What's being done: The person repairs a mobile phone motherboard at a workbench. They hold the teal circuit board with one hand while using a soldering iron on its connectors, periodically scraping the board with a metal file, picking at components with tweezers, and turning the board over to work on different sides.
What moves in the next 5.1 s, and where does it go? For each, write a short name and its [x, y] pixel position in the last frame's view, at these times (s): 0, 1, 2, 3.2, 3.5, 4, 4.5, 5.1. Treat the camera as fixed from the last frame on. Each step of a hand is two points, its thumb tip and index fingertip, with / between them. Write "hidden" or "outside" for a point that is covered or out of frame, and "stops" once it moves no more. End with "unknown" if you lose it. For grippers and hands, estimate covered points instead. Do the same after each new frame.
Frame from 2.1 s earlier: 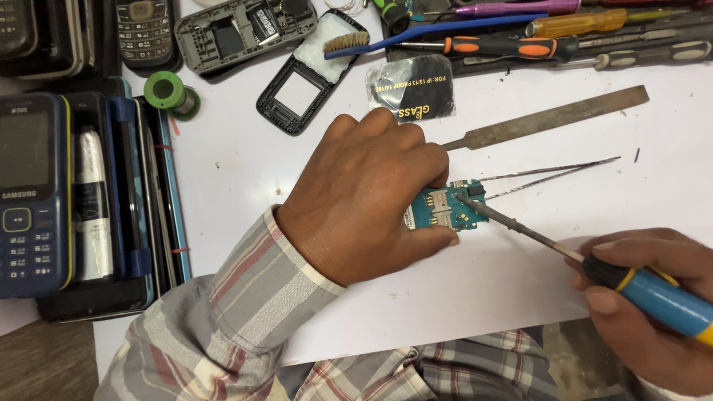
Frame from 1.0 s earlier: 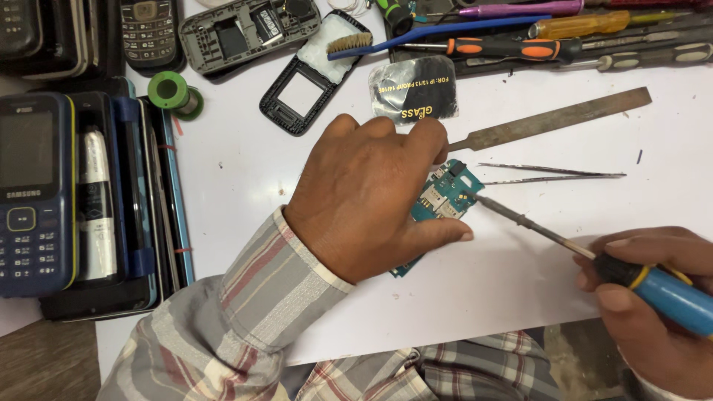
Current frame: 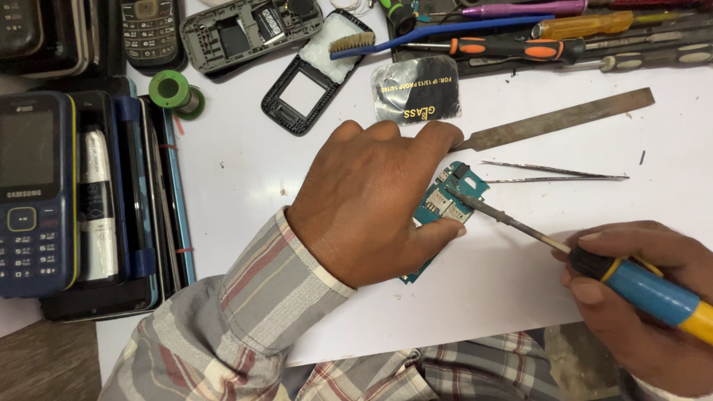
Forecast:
teal phone circuit board: [437, 214] [437, 214] [436, 215] [458, 216] [458, 219] [454, 204] [449, 208] [454, 220]
blue and yellow soldering iron: [592, 264] [593, 263] [604, 262] [704, 232] [704, 232] [704, 234] stops
left hand: [456, 233]/[451, 148] [454, 233]/[451, 149] [457, 243]/[443, 156] [476, 255]/[449, 191] [475, 256]/[453, 189] [442, 214]/[450, 184] [442, 206]/[443, 188] [431, 223]/[434, 212]
right hand: [587, 276]/[608, 235] [590, 276]/[608, 238] [598, 277]/[615, 240] [703, 260]/[692, 238] [700, 261]/[691, 240] [699, 260]/[681, 251] [695, 262]/[688, 245] [695, 263]/[695, 240]

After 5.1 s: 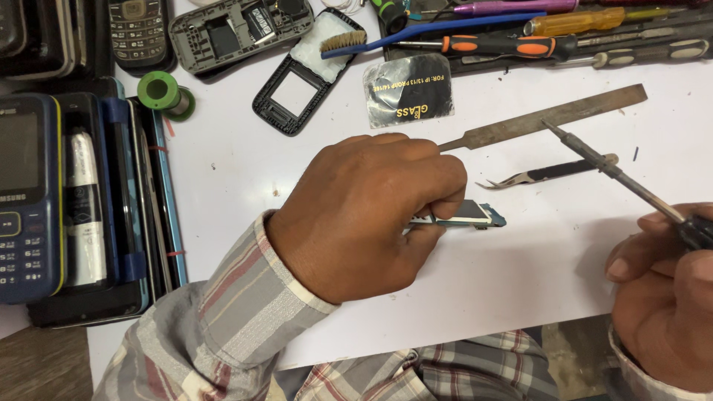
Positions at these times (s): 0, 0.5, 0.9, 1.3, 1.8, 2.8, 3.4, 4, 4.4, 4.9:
teal phone circuit board: [448, 219] [444, 205] [420, 205] [419, 206] [422, 206] [422, 206] [418, 203] [415, 197] [421, 199] [399, 120]
blue and yellow soldering iron: [695, 233] [694, 232] [685, 235] [669, 248] [627, 296] [615, 293] [658, 270] [680, 253] stops
left hand: [425, 223]/[427, 211] [440, 220]/[445, 182] [438, 219]/[441, 152] [429, 232]/[443, 157] [437, 229]/[451, 159] [435, 227]/[451, 159] [436, 214]/[446, 144] [425, 194]/[405, 151] [427, 214]/[421, 171] [410, 105]/[420, 90]
right hand: [689, 258]/[689, 235] [690, 264]/[685, 244] [683, 264]/[678, 242] [680, 268]/[666, 247] [620, 301]/[636, 269] [605, 302]/[622, 267] [660, 283]/[652, 257] [701, 266]/[678, 245] [702, 274]/[678, 254] [693, 269]/[664, 249]

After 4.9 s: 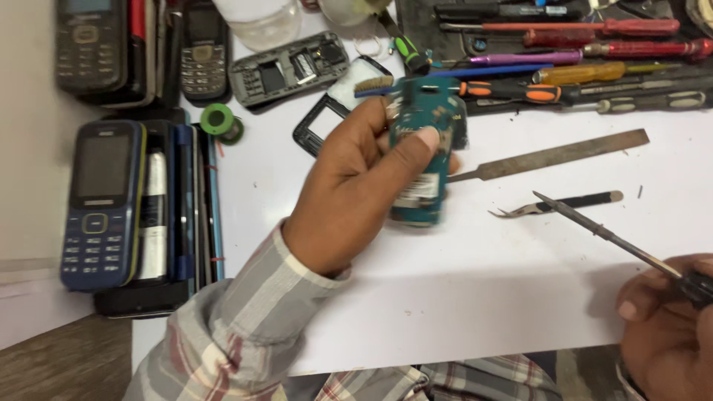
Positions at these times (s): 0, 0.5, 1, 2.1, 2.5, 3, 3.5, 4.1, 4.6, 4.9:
teal phone circuit board: [421, 153] [433, 175] [456, 192] [442, 184] [453, 199] stops
blue and yellow soldering iron: [697, 287] [688, 290] [669, 292] [607, 306] [625, 331] [615, 332] [613, 328] [610, 327] [608, 324] [601, 327]
left hand: [431, 140]/[440, 128] [446, 151]/[458, 140] [451, 206]/[469, 135] [416, 130]/[489, 168] [431, 141]/[499, 183] [434, 142]/[497, 184] stops
right hand: [709, 308]/[679, 286] [705, 308]/[675, 288] [679, 295]/[639, 281] [617, 291]/[576, 299] [620, 302]/[582, 315] [613, 296]/[582, 319] [608, 289]/[582, 314] [606, 291]/[579, 315] stops

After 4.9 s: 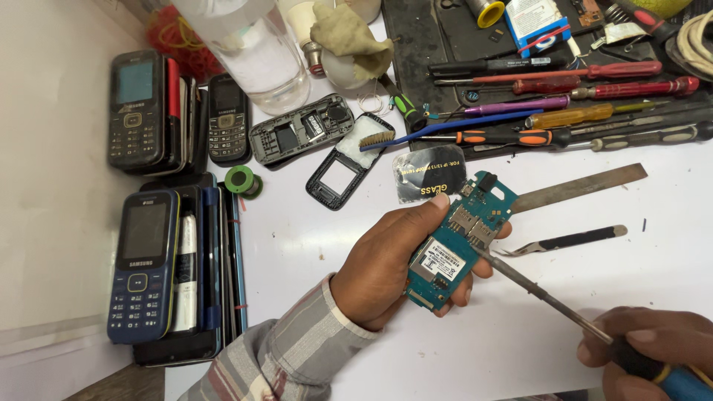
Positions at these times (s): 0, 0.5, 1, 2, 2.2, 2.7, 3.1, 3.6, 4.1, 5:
blue and yellow soldering iron: [634, 360] [632, 359] [631, 358] [616, 352] [604, 347] [592, 339] [590, 339] [617, 352] [635, 358] [629, 360]
right hand: [631, 324]/[606, 342] [627, 328]/[606, 347] [624, 323]/[602, 344] [593, 322]/[575, 332] [588, 319]/[570, 328] [574, 313]/[565, 324] [576, 316]/[565, 323] [613, 325]/[591, 333] [631, 325]/[606, 343] [629, 330]/[603, 347]

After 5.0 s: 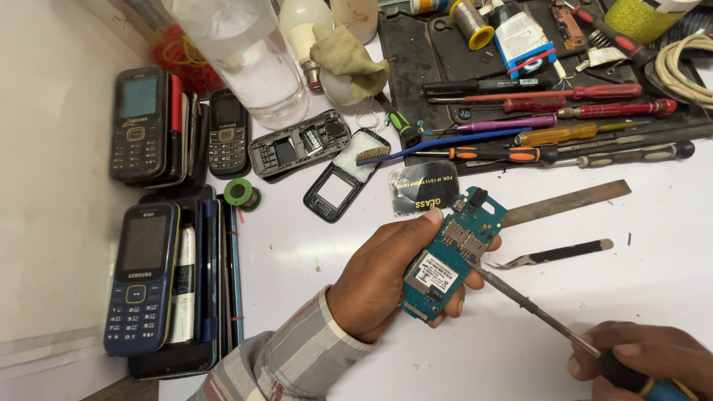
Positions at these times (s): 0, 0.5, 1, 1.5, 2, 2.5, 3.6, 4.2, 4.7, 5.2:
teal phone circuit board: [451, 255] [452, 256] [453, 256] [385, 255] [404, 278] [431, 274] [407, 279] stops
blue and yellow soldering iron: [621, 372] [618, 371] [639, 363] [580, 282] [616, 256] [580, 287] [594, 333] [603, 367] [601, 346] [598, 333]
black curved tweezers: [554, 255] [554, 255] [554, 255] [554, 255] [587, 225] [600, 229] stops
left hand: [431, 206]/[489, 238] [431, 208]/[489, 240] [434, 214]/[474, 242] [396, 283]/[383, 215] [399, 302]/[407, 249] [428, 255]/[417, 236] [402, 320]/[385, 255] [401, 313]/[390, 261] stops
right hand: [619, 342]/[595, 359] [617, 339]/[592, 355] [614, 342]/[601, 335] [556, 304]/[553, 254] [586, 274]/[586, 239] [566, 305]/[568, 258] [590, 336]/[613, 307] [594, 370]/[615, 336] [597, 347]/[616, 323] [575, 339]/[608, 309]

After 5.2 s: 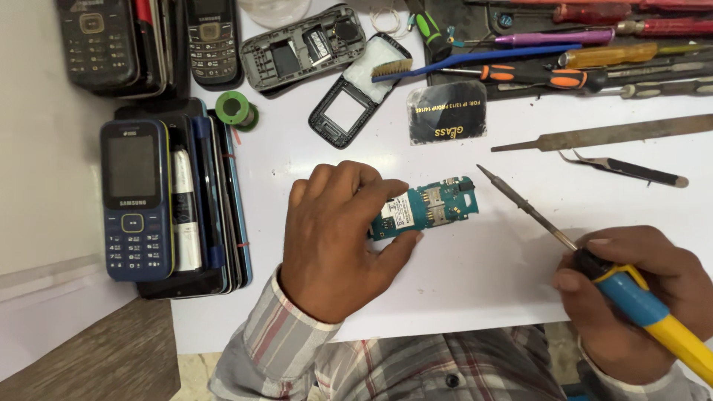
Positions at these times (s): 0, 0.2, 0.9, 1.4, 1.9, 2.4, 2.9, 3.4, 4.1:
teal phone circuit board: [418, 208] [418, 208] [417, 209] [419, 208] [419, 208] [419, 208] [418, 200] [441, 195] [442, 196]
blue and yellow soldering iron: [593, 266] [583, 276] [582, 294] [580, 292] [579, 292] [593, 291] [615, 277] [632, 266] [621, 266]
left hand: [408, 241]/[401, 191] [410, 241]/[401, 184] [411, 238]/[403, 191] [412, 239]/[402, 192] [410, 239]/[403, 191] [411, 240]/[403, 191] [416, 233]/[391, 173] [424, 257]/[427, 219] [416, 206]/[450, 129]
right hand: [569, 270]/[608, 246] [565, 278]/[601, 255] [558, 294]/[600, 267] [556, 291]/[596, 261] [552, 288]/[594, 260] [565, 280]/[607, 262] [593, 260]/[625, 264] [615, 251]/[642, 254] [600, 252]/[625, 241]

